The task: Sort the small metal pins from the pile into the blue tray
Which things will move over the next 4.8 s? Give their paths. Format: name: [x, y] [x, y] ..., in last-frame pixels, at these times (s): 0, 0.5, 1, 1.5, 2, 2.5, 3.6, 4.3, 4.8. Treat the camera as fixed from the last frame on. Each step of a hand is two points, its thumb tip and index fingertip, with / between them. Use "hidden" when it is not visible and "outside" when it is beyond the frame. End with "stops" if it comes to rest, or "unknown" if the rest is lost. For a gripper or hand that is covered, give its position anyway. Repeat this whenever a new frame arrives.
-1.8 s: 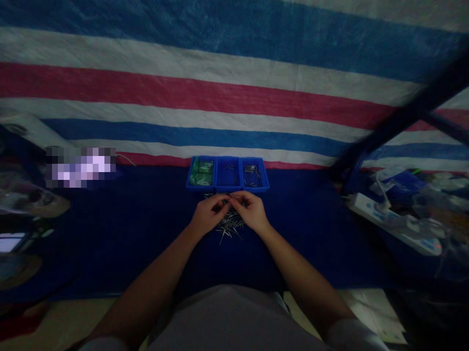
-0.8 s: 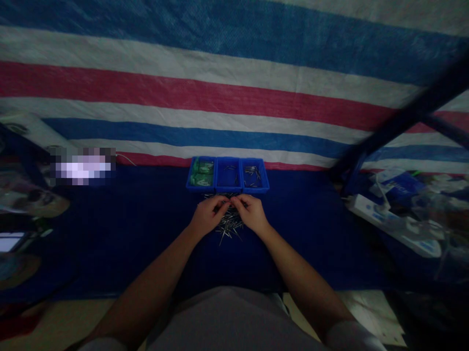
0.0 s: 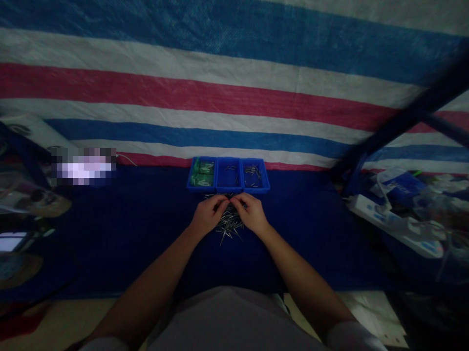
right hand: [232, 200]/[229, 203] [231, 201]/[227, 200] [231, 200]/[232, 196] [233, 202]/[233, 200] [237, 197]/[232, 192] [233, 207]/[227, 204] [232, 201]/[228, 197] stops

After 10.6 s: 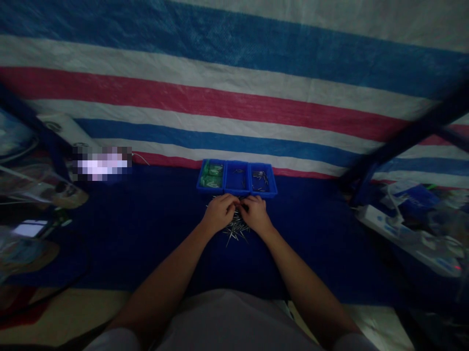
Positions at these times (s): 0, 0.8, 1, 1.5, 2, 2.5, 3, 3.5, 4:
right hand: [238, 205]/[237, 205] [242, 203]/[240, 203] [242, 202]/[241, 202] [243, 203]/[239, 200] [244, 197]/[242, 196] [246, 195]/[245, 195] [244, 197]/[243, 196] stops

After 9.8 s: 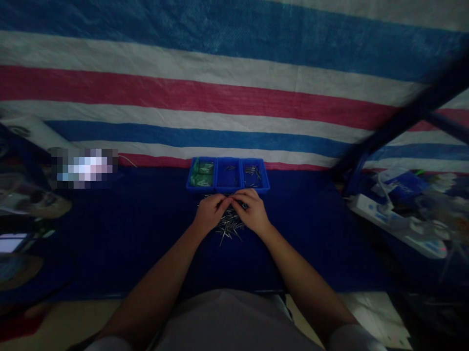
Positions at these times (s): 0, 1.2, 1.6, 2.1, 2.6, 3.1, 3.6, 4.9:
small metal pin: [232, 198] [234, 197] [232, 197] [232, 196] [232, 196] [246, 181] hidden hidden
right hand: [232, 200]/[228, 198] [236, 194]/[234, 206] [234, 197]/[232, 199] [236, 196]/[233, 197] [234, 196]/[233, 199] [249, 184]/[247, 182] [233, 209]/[229, 206] [236, 198]/[236, 196]

